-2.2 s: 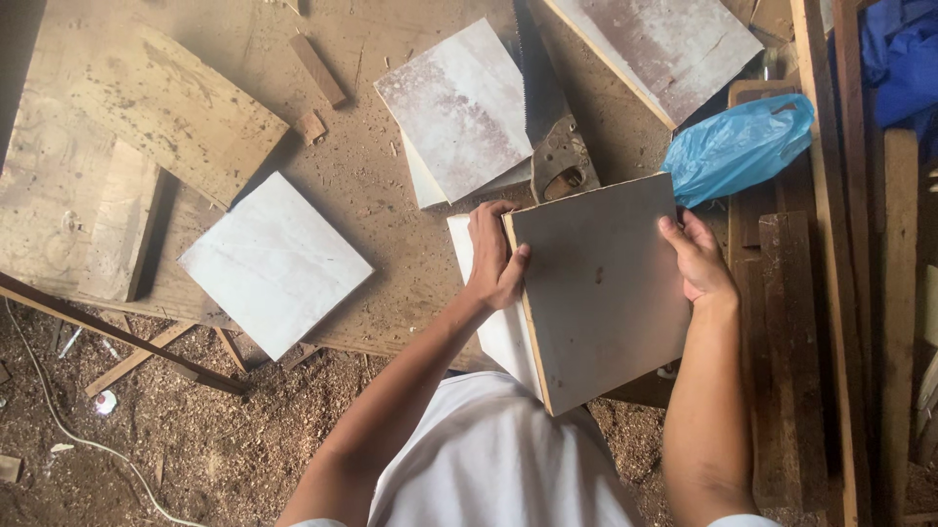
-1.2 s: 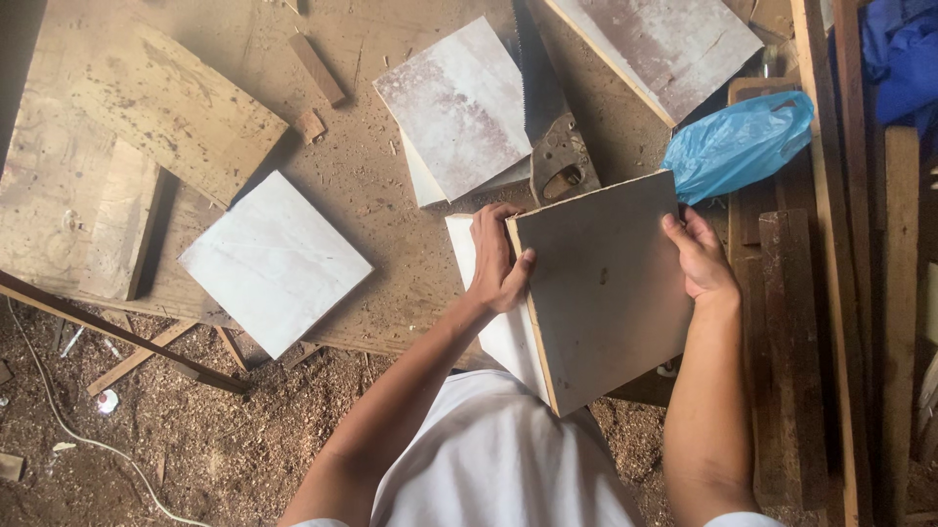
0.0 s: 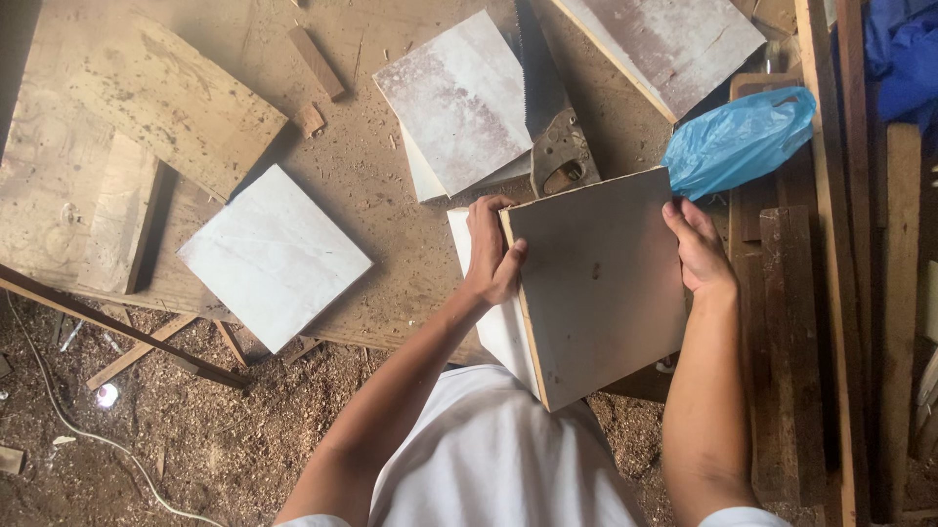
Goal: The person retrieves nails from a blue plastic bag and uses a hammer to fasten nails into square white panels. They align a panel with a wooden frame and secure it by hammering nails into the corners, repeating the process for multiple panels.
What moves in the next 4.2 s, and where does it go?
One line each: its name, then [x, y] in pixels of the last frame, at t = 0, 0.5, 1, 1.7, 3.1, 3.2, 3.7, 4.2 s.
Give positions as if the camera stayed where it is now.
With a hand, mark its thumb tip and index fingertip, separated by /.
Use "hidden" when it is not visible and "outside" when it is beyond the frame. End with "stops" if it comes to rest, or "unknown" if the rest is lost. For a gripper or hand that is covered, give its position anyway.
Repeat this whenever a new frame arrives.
square white panel with a dark central spot: [598, 283] [596, 283] [594, 283] [598, 279] [570, 258] [567, 256] [564, 258] [473, 189]
square white panel with dirt specks: [495, 309] [495, 310] [493, 310] [493, 310] [382, 294] [369, 290] [361, 286] [361, 286]
left hand: [523, 246]/[513, 203] [520, 244]/[508, 201] [518, 244]/[507, 202] [521, 244]/[509, 202] [337, 210]/[340, 194] [313, 205]/[313, 197] [339, 208]/[317, 200] [407, 196]/[409, 194]
right hand: [667, 209]/[655, 192] [664, 207]/[651, 194] [656, 209]/[649, 199] [660, 207]/[653, 195] [643, 204]/[647, 187] [638, 205]/[649, 190] [634, 211]/[637, 198] [580, 189]/[570, 186]

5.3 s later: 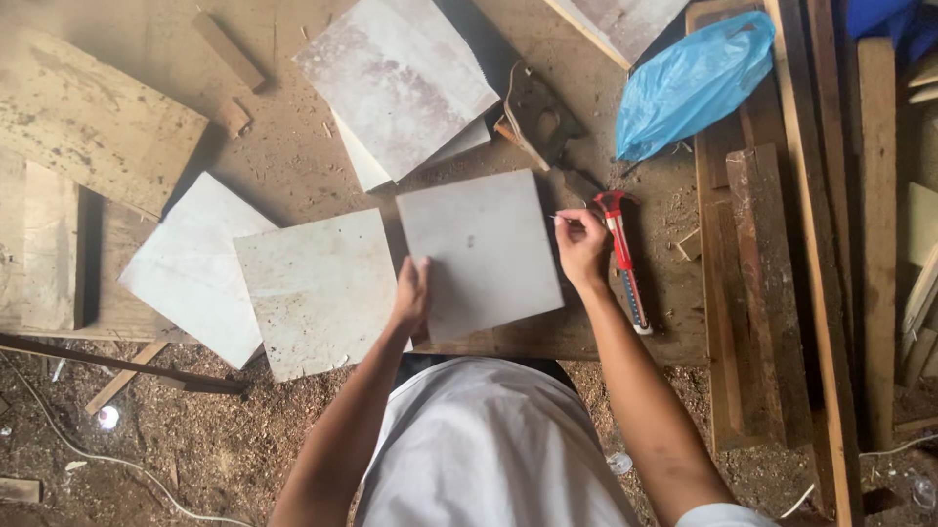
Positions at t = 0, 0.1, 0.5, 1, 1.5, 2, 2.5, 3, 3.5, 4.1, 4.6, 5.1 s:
square white panel with a dark central spot: [478, 253] [499, 253] [511, 256] stops
red claw hammer: [623, 255] [623, 255] [623, 255] [623, 255] [623, 255] [623, 255] [623, 255] [623, 255] [621, 251] [532, 216] [480, 233] [489, 236]
small metal nail: [554, 217] [535, 214] [464, 213] [447, 208] [439, 211] [436, 212] [436, 216] [441, 214] [440, 216] [442, 214] [440, 213] [431, 219]
left hand: [426, 260]/[429, 258] [451, 266]/[449, 263] [431, 248]/[425, 251] [436, 235]/[427, 236] [436, 225]/[430, 224] [441, 218]/[433, 213] [439, 222]/[436, 211] [441, 218]/[441, 216] [438, 219]/[436, 217] [440, 214]/[438, 213] [438, 218]/[437, 212] [429, 226]/[432, 220]
right hand: [559, 219]/[561, 214] [538, 218]/[538, 212] [464, 216]/[460, 206] [450, 210]/[458, 183] [447, 213]/[449, 191] [445, 213]/[445, 184] [443, 216]/[442, 177] [495, 217]/[512, 185] [612, 234]/[627, 230] [531, 215]/[530, 204] [483, 238]/[487, 220] [489, 239]/[493, 219]

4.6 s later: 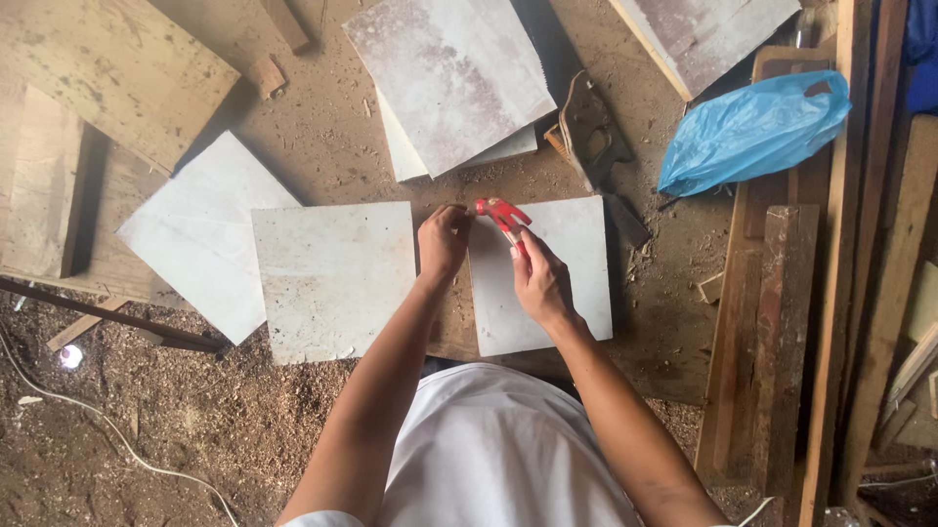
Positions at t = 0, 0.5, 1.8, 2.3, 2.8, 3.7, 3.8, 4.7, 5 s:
right hand: [516, 250]/[522, 230] [517, 246]/[524, 226] [520, 238]/[523, 222] [519, 238]/[524, 221] [517, 237]/[523, 221] [511, 245]/[514, 223] [509, 245]/[513, 223] [500, 249]/[500, 225] [500, 249]/[501, 226]

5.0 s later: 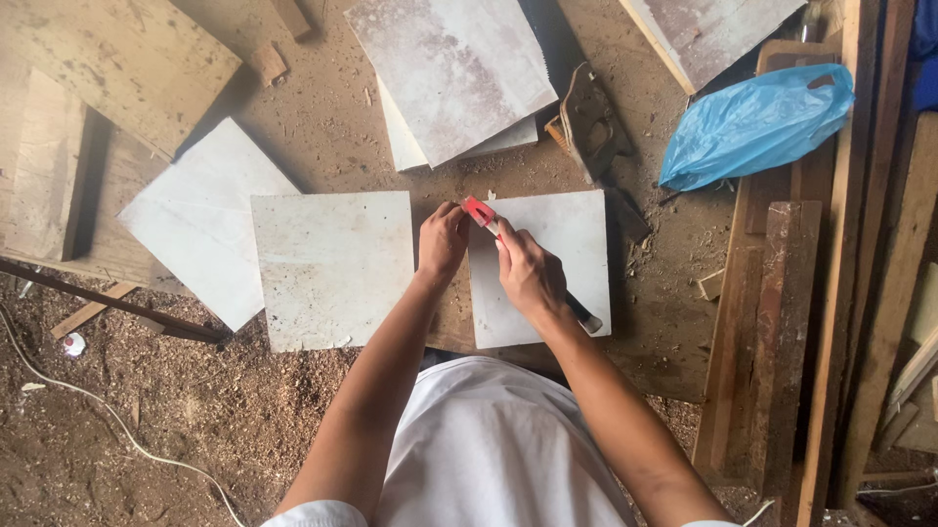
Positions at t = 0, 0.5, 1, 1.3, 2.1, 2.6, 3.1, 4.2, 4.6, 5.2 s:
square white panel with a dark central spot: [538, 268] [538, 268] [538, 268] [538, 268] [538, 268] [538, 268] [538, 268] [538, 268] [526, 266] [519, 276]
red claw hammer: [514, 247] [516, 246] [528, 239] [526, 234] [517, 232] [516, 236] [513, 234] [511, 231] [535, 230] [558, 229]
left hand: [467, 215]/[468, 214] [467, 213]/[470, 210] [470, 231]/[455, 221] [472, 244]/[454, 239] [462, 199]/[459, 199] [458, 200]/[457, 198] [457, 201]/[457, 197] [461, 203]/[460, 197] [485, 252]/[452, 247] [468, 256]/[451, 237]
right hand: [499, 244]/[501, 220] [506, 241]/[511, 219] [523, 245]/[530, 227] [523, 247]/[524, 228] [517, 245]/[519, 225] [515, 244]/[516, 228] [512, 243]/[514, 224] [509, 241]/[514, 222] [531, 245]/[535, 236] [552, 244]/[558, 237]

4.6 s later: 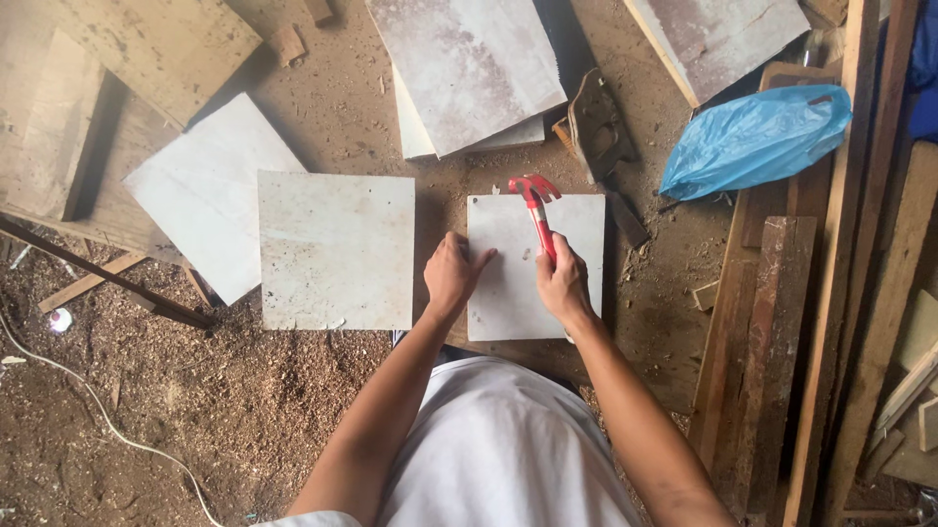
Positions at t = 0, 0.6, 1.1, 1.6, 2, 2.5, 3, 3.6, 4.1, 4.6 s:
square white panel with a dark central spot: [535, 266] [528, 276] [526, 293] [534, 290] [528, 291] [560, 309] [585, 323] [561, 308] [547, 310] [536, 285]
red claw hammer: [545, 234] [567, 235] [557, 244] [529, 246] [539, 242] [595, 240] [608, 258] [595, 256] [586, 261] [565, 255]
left hand: [494, 254]/[462, 247] [477, 256]/[462, 238] [472, 274]/[453, 235] [501, 286]/[483, 240] [505, 293]/[477, 248] [536, 276]/[522, 276] [564, 257]/[561, 224] [522, 240]/[529, 239] [503, 273]/[474, 231] [534, 342]/[535, 282]
right hand: [541, 248]/[545, 240] [560, 249]/[566, 243] [556, 261]/[560, 249] [536, 271]/[541, 248] [543, 268]/[548, 251] [584, 265]/[595, 255] [577, 284]/[591, 276] [563, 279]/[596, 260] [557, 280]/[577, 265] [558, 280]/[569, 260]

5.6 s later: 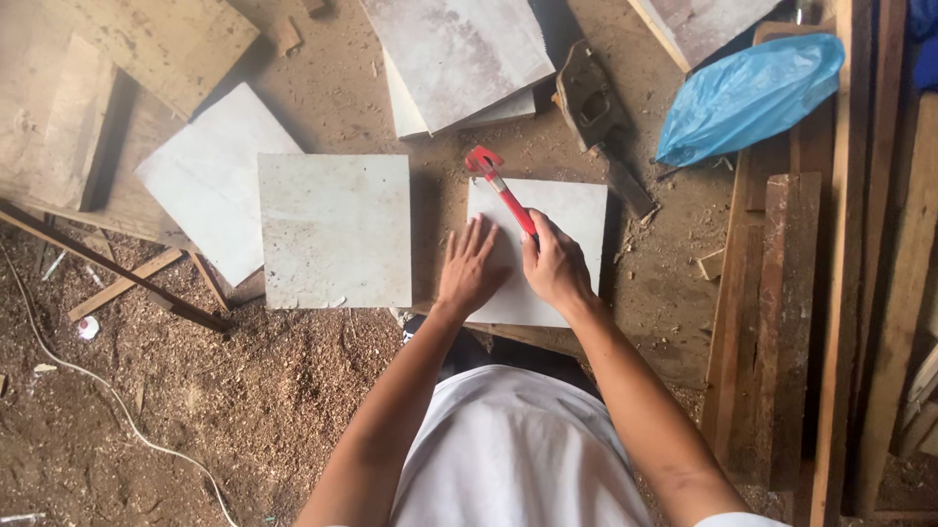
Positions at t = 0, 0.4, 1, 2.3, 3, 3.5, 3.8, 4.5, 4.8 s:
red claw hammer: [516, 208] [514, 210] [515, 200] [504, 217] [533, 225] [512, 225] [515, 217] [543, 230] [543, 197]
left hand: [510, 273]/[493, 222] [492, 266]/[481, 224] [493, 263]/[481, 221] [496, 264]/[485, 221] [495, 262]/[484, 220] stops
right hand: [526, 235]/[528, 211] [524, 237]/[529, 212] [522, 228]/[526, 201] [510, 244]/[515, 217] [533, 249]/[538, 239] [513, 246]/[518, 237] [516, 234]/[519, 230] [549, 237]/[559, 226] [544, 208]/[551, 189]

